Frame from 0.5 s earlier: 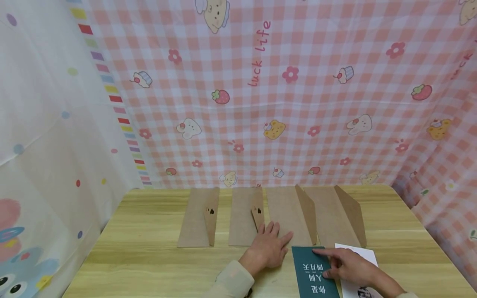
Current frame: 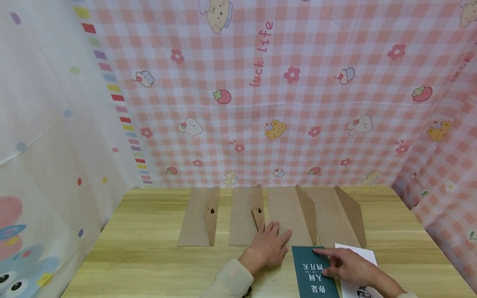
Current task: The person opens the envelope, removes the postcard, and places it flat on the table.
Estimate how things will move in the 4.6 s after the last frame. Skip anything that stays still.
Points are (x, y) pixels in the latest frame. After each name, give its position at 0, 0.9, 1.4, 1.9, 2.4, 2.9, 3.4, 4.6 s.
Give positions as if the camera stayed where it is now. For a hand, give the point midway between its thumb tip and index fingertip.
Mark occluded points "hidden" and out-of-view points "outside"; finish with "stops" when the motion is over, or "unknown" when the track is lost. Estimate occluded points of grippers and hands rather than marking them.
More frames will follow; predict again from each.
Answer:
left hand: (287, 236) (274, 220) (260, 213) (251, 213) (246, 214) (246, 218) (245, 221) unknown
right hand: (311, 256) (300, 245) (291, 235) (280, 226) (265, 223) (257, 221) stops

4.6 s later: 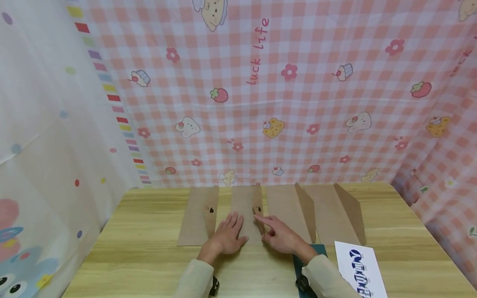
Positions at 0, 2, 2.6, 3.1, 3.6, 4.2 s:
right hand: (256, 221) (266, 216) (268, 216) (266, 214) (265, 210) (266, 205)

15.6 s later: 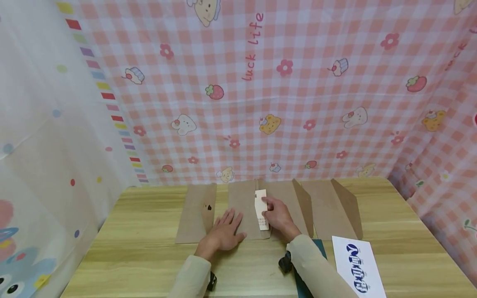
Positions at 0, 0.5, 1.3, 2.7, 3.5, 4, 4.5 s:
right hand: (261, 203) (261, 203) (264, 203) (270, 201) (272, 201) stops

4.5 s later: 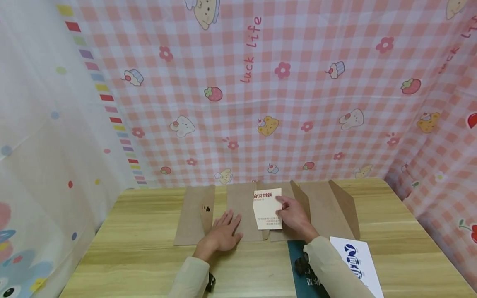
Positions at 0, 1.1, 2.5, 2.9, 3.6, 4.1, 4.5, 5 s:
cream postcard with red text: (268, 209) (272, 208) (276, 211) (276, 215) (274, 223) (276, 232) (278, 237) (274, 244)
right hand: (274, 202) (278, 201) (283, 203) (283, 206) (280, 213) (282, 221) (283, 227) (279, 232)

